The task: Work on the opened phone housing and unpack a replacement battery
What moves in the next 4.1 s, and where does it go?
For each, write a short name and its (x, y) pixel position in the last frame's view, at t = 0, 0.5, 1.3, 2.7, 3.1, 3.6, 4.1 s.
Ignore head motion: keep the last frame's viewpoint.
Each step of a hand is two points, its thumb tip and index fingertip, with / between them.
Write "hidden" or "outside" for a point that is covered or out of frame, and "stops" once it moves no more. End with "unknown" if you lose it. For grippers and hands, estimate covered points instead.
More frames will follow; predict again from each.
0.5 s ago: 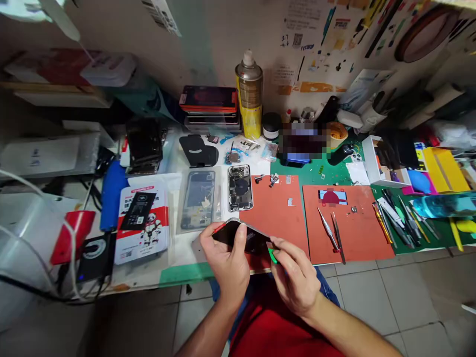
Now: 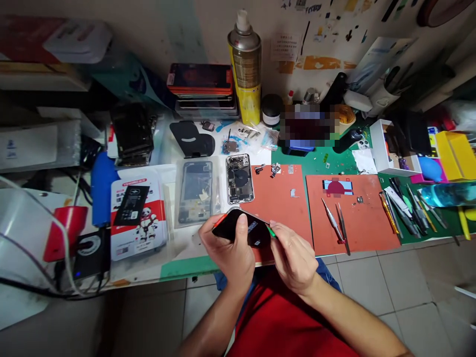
black phone screen assembly: (242, 229) (242, 228) (242, 227) (240, 233) (239, 234) (240, 239) (242, 242)
green-handled pry tool: (271, 233) (271, 229) (275, 224) (273, 228) (271, 233) (269, 244) (276, 251)
left hand: (240, 216)/(221, 220) (241, 216)/(221, 220) (235, 217)/(221, 218) (230, 226)/(215, 227) (237, 231)/(217, 225) (255, 244)/(221, 224) (256, 244)/(221, 223)
right hand: (275, 239)/(271, 226) (276, 237)/(269, 223) (276, 228)/(269, 221) (272, 232)/(264, 229) (271, 237)/(261, 236) (270, 246)/(258, 247) (282, 256)/(267, 250)

